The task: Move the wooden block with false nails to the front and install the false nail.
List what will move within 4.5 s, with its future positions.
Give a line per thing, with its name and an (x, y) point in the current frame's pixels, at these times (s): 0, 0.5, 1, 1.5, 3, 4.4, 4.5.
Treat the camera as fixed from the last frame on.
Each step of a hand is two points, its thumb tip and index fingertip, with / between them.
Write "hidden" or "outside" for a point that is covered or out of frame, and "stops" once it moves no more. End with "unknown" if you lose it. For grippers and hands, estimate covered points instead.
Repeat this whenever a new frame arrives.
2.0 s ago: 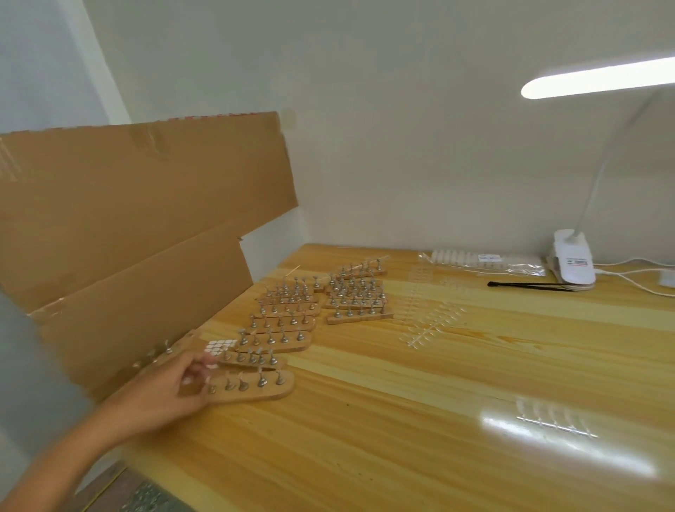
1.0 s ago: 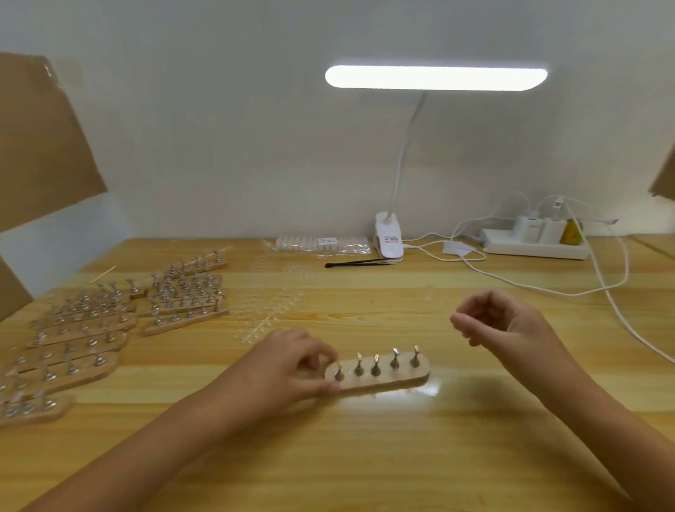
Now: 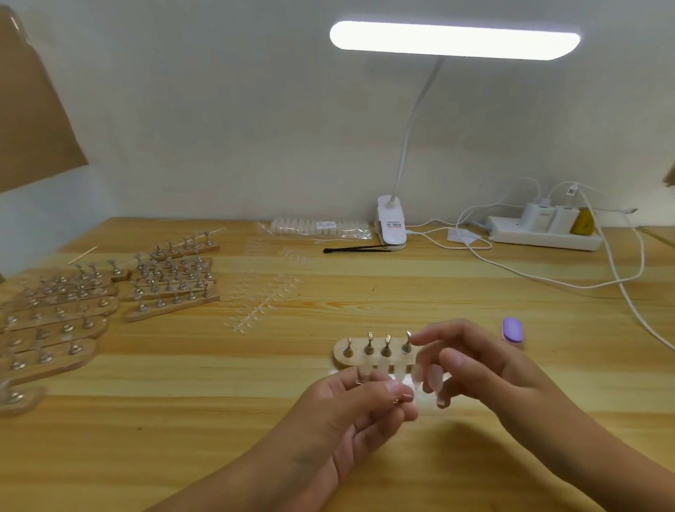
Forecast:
clear plastic strip of false nails: (399, 384) (396, 378) (397, 386) (401, 380) (387, 376) (410, 402) (404, 395)
clear false nail: hidden (424, 366) (458, 324) (419, 365) (433, 335) stops
left hand: (412, 402)/(403, 393) (418, 399)/(407, 402) (423, 416)/(405, 411) (432, 424)/(412, 398) (396, 381)/(405, 385) (420, 406)/(433, 410) (422, 406)/(429, 403)
right hand: (440, 359)/(410, 345) (425, 374)/(422, 371) (470, 336)/(462, 314) (436, 376)/(416, 359) (429, 347)/(427, 319) (418, 385)/(424, 385) (418, 387)/(422, 387)

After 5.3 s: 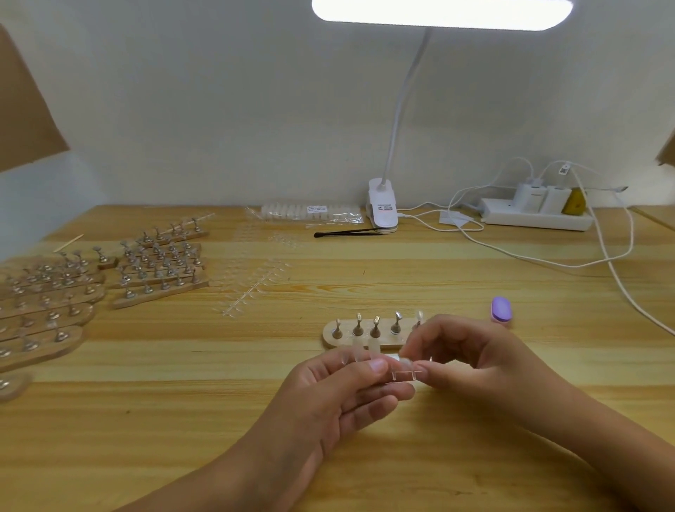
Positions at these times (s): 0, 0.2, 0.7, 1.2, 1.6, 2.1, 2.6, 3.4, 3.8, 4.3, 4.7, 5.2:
clear plastic strip of false nails: (388, 368) (395, 381) (417, 419) (416, 416) (406, 398) (388, 375) (396, 372) (400, 382) (385, 364) (388, 367) (389, 368) (387, 374)
clear false nail: (405, 361) (415, 369) (398, 312) stops
clear false nail: hidden hidden hidden hidden hidden hidden hidden (401, 343) (395, 331) (376, 316) stops
left hand: (391, 365)/(408, 364) (404, 373)/(417, 376) (429, 408)/(443, 418) (426, 405)/(442, 411) (411, 389)/(428, 398) (396, 376)/(420, 360) (399, 389)/(427, 386) (389, 375)/(428, 373) (372, 364)/(405, 355) (372, 364)/(406, 356) (371, 365)/(407, 355) (384, 367)/(412, 363)
right hand: (411, 373)/(401, 356) (418, 383)/(409, 364) (403, 320)/(399, 310) (398, 327)/(397, 316) (400, 322)/(395, 308) (384, 367)/(388, 359) (396, 370)/(395, 373) (404, 345)/(396, 339) (392, 343)/(392, 325) (377, 327)/(378, 314) (374, 330)/(374, 318) (406, 300)/(394, 302)

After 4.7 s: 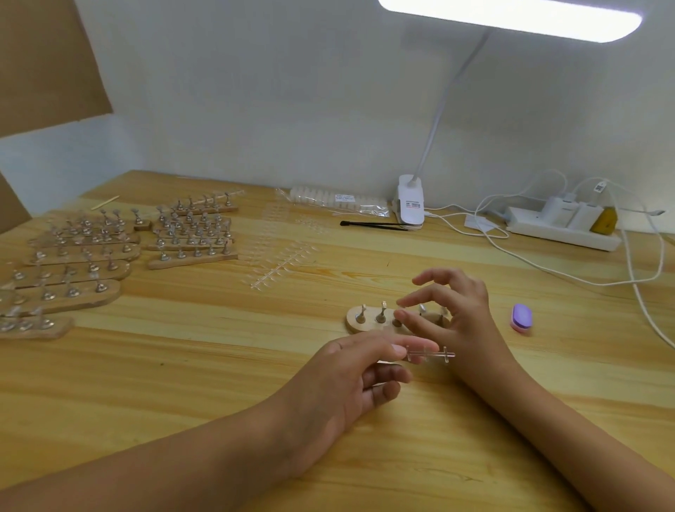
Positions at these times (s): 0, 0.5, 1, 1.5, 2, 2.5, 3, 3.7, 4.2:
clear plastic strip of false nails: (419, 354) (414, 360) (406, 352) (452, 400) (434, 360) (409, 339) (417, 360) (421, 364) (411, 345)
clear false nail: hidden hidden (401, 337) (425, 310) (416, 329) (398, 313) (384, 300) stops
left hand: (403, 349)/(437, 344) (411, 353)/(440, 353) (413, 353)/(439, 366) (421, 406)/(452, 392) (399, 348)/(449, 365) (377, 328)/(425, 340) (385, 354)/(436, 366) (389, 352)/(436, 368) (387, 339)/(421, 357)
right hand: (397, 319)/(398, 309) (441, 292)/(427, 293) (409, 346)/(404, 335) (436, 326)/(434, 332) (417, 331)/(412, 330) (407, 337)/(395, 328) (388, 309)/(384, 299) (385, 312)/(381, 304) (400, 288)/(394, 279)

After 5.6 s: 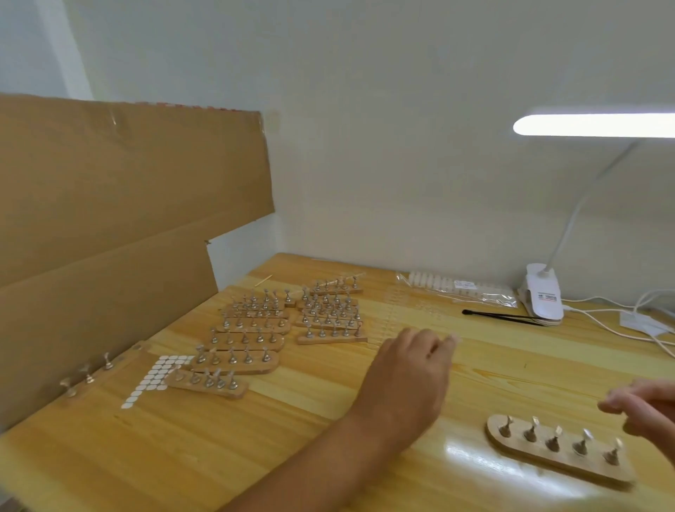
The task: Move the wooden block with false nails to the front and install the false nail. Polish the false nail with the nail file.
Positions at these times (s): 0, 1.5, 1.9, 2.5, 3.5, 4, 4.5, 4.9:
oval wooden block with nail stands: (558, 450) (558, 450) (558, 450) (558, 450) (558, 450) (581, 491) outside outside
small metal nail stand: (613, 455) (613, 455) (613, 455) (613, 455) (613, 455) (601, 444) outside outside
clear false nail: (619, 443) (619, 443) (619, 443) (619, 443) (619, 443) (586, 428) (621, 511) outside
clear false nail: (587, 434) (587, 434) (587, 434) (587, 434) (587, 434) (576, 443) outside outside
clear false nail: (559, 431) (559, 431) (559, 431) (559, 431) (559, 431) (584, 469) outside outside
clear false nail: (536, 421) (536, 421) (536, 421) (536, 421) (536, 421) (575, 485) outside outside
clear false nail: hidden (540, 441) (522, 412) (509, 418) (518, 419) (573, 511) hidden hidden
left hand: (443, 365)/(457, 331) (542, 442)/(552, 460) (502, 425)/(503, 408) (507, 436)/(511, 424) (490, 437)/(523, 395) (537, 489)/(558, 432) outside (598, 497)/(626, 506)
right hand: (580, 404)/(570, 400) (550, 462)/(539, 445) (519, 422)/(521, 409) (516, 422)/(511, 416) outside/(650, 362) (606, 428)/(575, 424) outside outside

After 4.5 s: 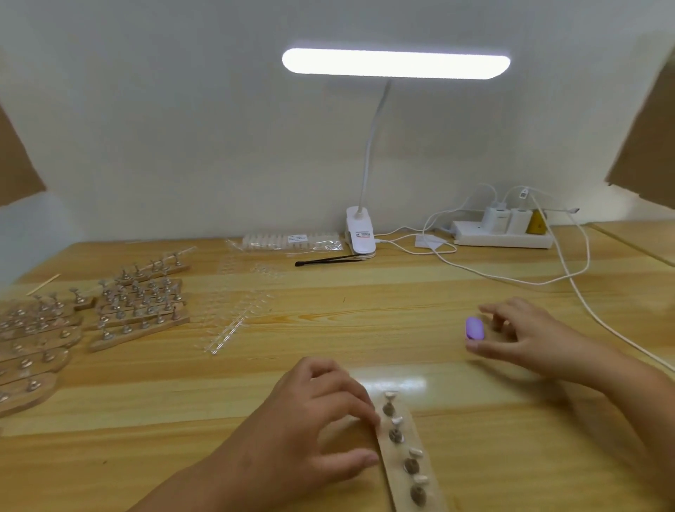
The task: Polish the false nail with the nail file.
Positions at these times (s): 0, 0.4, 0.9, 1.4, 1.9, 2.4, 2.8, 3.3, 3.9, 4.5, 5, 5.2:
purple and pink nail buffer: (475, 329) (456, 300) (422, 323) (409, 332) (400, 349) (394, 365) (389, 364) (402, 342) (389, 356) (404, 343) (402, 360) (411, 330)
small metal nail stand: (389, 408) (392, 411) (391, 407) (376, 364) (372, 371) hidden hidden hidden (365, 360) (381, 376) (379, 371) (375, 367)
clear false nail: (390, 395) (393, 397) (391, 395) (377, 354) (371, 362) (369, 357) (367, 354) (365, 349) (365, 351) (382, 367) (379, 363) (375, 359)
left hand: (384, 462)/(386, 416) (377, 391)/(393, 389) (400, 405)/(388, 411) (384, 370)/(384, 360) (377, 359)/(382, 349) (386, 368)/(393, 379) (380, 366)/(389, 365) (370, 346)/(379, 357) (369, 364)/(372, 360) (384, 380)/(391, 375) (383, 376)/(391, 373) (378, 372)/(388, 369)
right hand: (466, 344)/(473, 310) (450, 320)/(441, 286) (432, 349)/(399, 305) (414, 344)/(389, 323) (409, 371)/(390, 321) (403, 374)/(374, 329) (398, 374)/(371, 332) (399, 346)/(388, 321) (389, 372)/(384, 335) (400, 349)/(391, 320) (403, 361)/(391, 340) (418, 328)/(404, 313)

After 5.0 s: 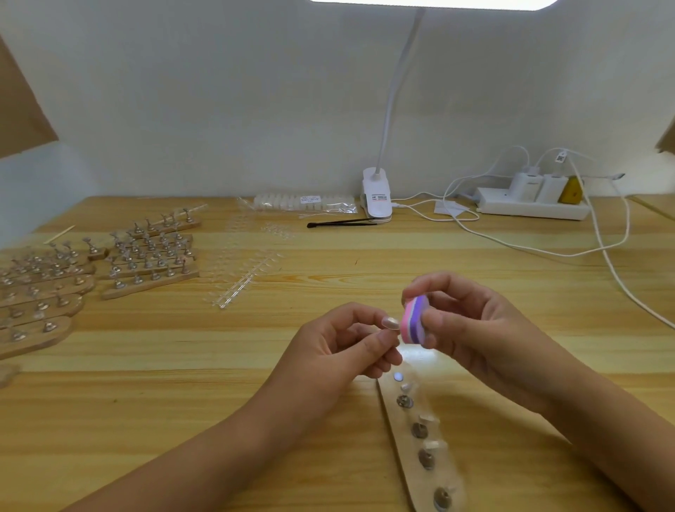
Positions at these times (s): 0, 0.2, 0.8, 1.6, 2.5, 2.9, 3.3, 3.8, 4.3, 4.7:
purple and pink nail buffer: (415, 320) (426, 290) (423, 302) (424, 307) (414, 310) (422, 301) (412, 293) (415, 296) (423, 292) (419, 307)
left hand: (393, 336)/(402, 333) (388, 330)/(400, 328) (395, 328)/(400, 327) (390, 334)/(399, 330) (392, 335)/(398, 332) (400, 335)/(397, 334) (396, 335)/(392, 332) (404, 339)/(389, 342) (399, 340)/(391, 346) (403, 347)/(401, 343)
right hand: (416, 321)/(405, 299) (434, 289)/(419, 273) (439, 295)/(419, 275) (434, 303)/(418, 285) (424, 313)/(415, 296) (435, 306)/(423, 287) (426, 298)/(420, 280) (429, 302)/(421, 285) (434, 296)/(427, 281) (430, 307)/(416, 290)

